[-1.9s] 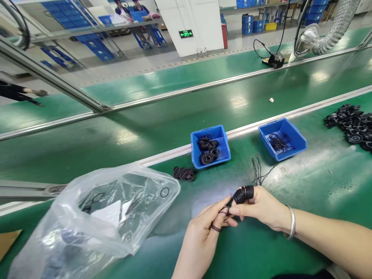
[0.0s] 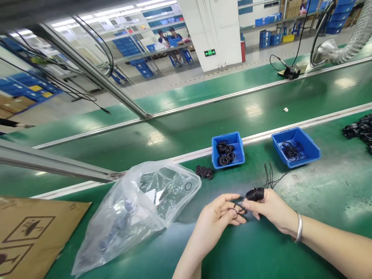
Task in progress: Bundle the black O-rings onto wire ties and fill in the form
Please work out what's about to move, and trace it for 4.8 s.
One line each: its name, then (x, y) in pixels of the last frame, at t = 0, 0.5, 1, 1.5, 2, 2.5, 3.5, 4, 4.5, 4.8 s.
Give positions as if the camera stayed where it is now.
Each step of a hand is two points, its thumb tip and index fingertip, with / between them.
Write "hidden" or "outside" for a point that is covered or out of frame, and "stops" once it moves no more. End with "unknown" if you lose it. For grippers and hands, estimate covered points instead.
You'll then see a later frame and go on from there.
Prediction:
bundle of black O-rings: (255, 194) (256, 191) (256, 192) (255, 191) (256, 191) (255, 193) (235, 216) (231, 206) (238, 207) (234, 209)
black wire tie: (280, 178) (280, 178) (280, 178) (280, 178) (280, 178) (280, 178) (280, 178) (280, 178) (281, 181) (248, 198)
single black O-ring: (188, 186) (188, 186) (186, 185) (185, 184) (243, 208) hidden hidden hidden hidden hidden
left hand: (237, 210)/(239, 200) (190, 184)/(188, 185) unknown
right hand: (243, 205)/(245, 210) (249, 202)/(248, 203) (248, 205)/(248, 205) (247, 204)/(245, 203) (249, 201)/(244, 204) (249, 204)/(244, 207) (238, 244)/(235, 239) (280, 185)/(274, 183) (284, 191)/(283, 192) (250, 217)/(257, 217)

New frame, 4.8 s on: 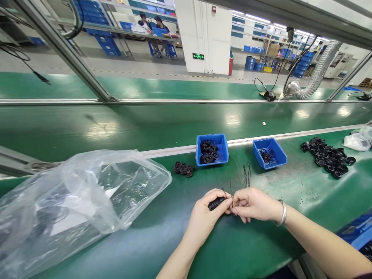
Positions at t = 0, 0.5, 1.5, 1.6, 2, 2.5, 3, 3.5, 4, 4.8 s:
bundle of black O-rings: (216, 204) (208, 200) (203, 200) (205, 201) (201, 194) (205, 196) (219, 199) (224, 203) stops
black wire tie: (229, 195) (225, 196) (241, 186) (241, 187) (245, 186) (245, 194) (235, 194) (237, 197) (233, 193) (233, 193)
left hand: (232, 201)/(230, 204) (223, 193)/(220, 200) (218, 193)/(217, 201) (219, 193)/(217, 202) (213, 186)/(213, 190) (220, 192)/(218, 196) (206, 185)/(217, 182) (215, 193)/(228, 189) (215, 190)/(227, 191) (214, 198)/(230, 191)
right hand: (231, 212)/(236, 212) (230, 201)/(229, 204) (236, 184)/(239, 190) (237, 185)/(239, 190) (241, 187)/(244, 191) (240, 193)/(240, 200) (231, 196)/(235, 200) (233, 199)/(236, 206) (235, 195)/(238, 198) (236, 197)/(237, 196)

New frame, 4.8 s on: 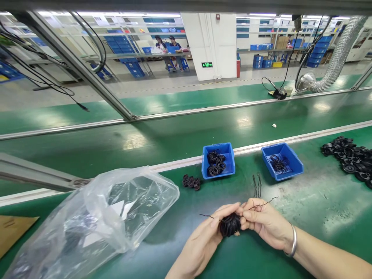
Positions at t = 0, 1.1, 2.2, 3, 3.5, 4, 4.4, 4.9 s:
bundle of black O-rings: (230, 225) (234, 258) (237, 233) (231, 225) (234, 230) (228, 223) (228, 226) (212, 232)
black wire tie: (241, 211) (250, 245) (250, 228) (248, 208) (246, 216) (244, 212) (229, 225) (229, 225)
clear plastic bag: (102, 219) (102, 219) (102, 219) (102, 219) (102, 219) (102, 219) (102, 219) (95, 238)
left hand: (218, 219)/(236, 211) (239, 249)/(247, 256) (241, 232)/(238, 230) (236, 222)/(239, 223) (240, 230)/(240, 232) (224, 208)/(229, 219) (225, 210)/(228, 215) outside
right hand: (244, 217)/(246, 215) (249, 249)/(241, 258) (248, 226)/(243, 231) (242, 208)/(245, 218) (240, 212)/(242, 225) (240, 214)/(247, 220) (237, 227)/(246, 256) (162, 231)/(158, 234)

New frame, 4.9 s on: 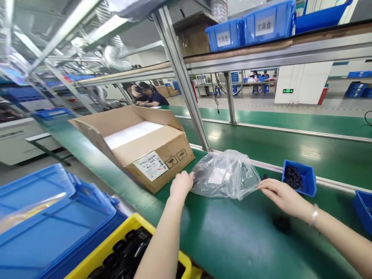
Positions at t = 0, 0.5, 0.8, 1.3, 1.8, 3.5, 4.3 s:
clear plastic bag: (224, 175) (215, 178) (213, 185) (210, 166) (216, 167) (226, 184) (220, 176)
pile of loose black O-rings: (199, 178) (190, 182) (189, 188) (186, 170) (207, 183) (213, 199) hidden
left hand: (198, 168)/(194, 165) (191, 161)/(189, 163) (193, 167)/(192, 165) (182, 147)/(181, 149) (187, 143)/(183, 147) (210, 148)/(207, 150) (202, 147)/(200, 147)
right hand: (263, 192)/(258, 193) (242, 166)/(236, 170) (227, 173)/(224, 177) (238, 193)/(236, 190) (251, 199)/(252, 194) (221, 212)/(209, 199) unknown

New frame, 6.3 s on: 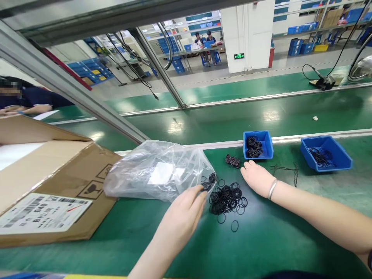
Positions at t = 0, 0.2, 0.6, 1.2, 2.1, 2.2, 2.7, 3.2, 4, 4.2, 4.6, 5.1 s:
clear plastic bag: (160, 174) (166, 173) (164, 177) (168, 177) (140, 161) (138, 156) (151, 155) (143, 158) (163, 166) (163, 163) (154, 171) (148, 182)
left hand: (202, 205)/(211, 196) (205, 210)/(208, 202) (191, 220)/(177, 219) (167, 181)/(162, 178) (154, 172)/(141, 169) (154, 170)/(141, 167) (160, 167)/(148, 163) (155, 169)/(141, 166) (217, 198)/(213, 192) (199, 187)/(199, 179) (158, 205)/(158, 207) unknown
right hand: (248, 174)/(246, 175) (248, 177)/(246, 179) (203, 191)/(202, 184) (203, 199)/(198, 196) (203, 185)/(201, 179) (206, 180)/(202, 176) (204, 186)/(196, 185) (215, 187)/(211, 187) (233, 193)/(227, 184) (231, 198)/(226, 186) (228, 199)/(226, 190) (229, 198)/(228, 191)

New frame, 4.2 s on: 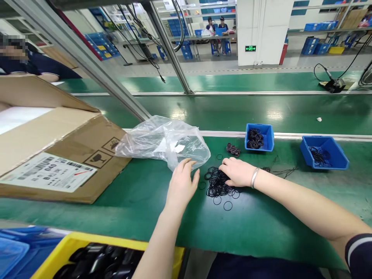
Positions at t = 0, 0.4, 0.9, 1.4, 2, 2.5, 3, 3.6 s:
clear plastic bag: (166, 142) (155, 150) (149, 159) (141, 171) stops
pile of loose black O-rings: (221, 184) (220, 184) (218, 184) (225, 185) (221, 174) stops
small bunch of black O-rings: hidden hidden hidden (222, 171) (239, 179) (244, 175) (223, 208) (228, 207)
left hand: (198, 170)/(198, 162) (157, 182)/(156, 183) unknown
right hand: (227, 184)/(223, 173) (224, 184)/(223, 176) (224, 184)/(224, 177) (227, 173)/(228, 173) (243, 179)/(244, 179) (257, 178)/(256, 180) (256, 180)/(257, 181) (240, 195)/(239, 195)

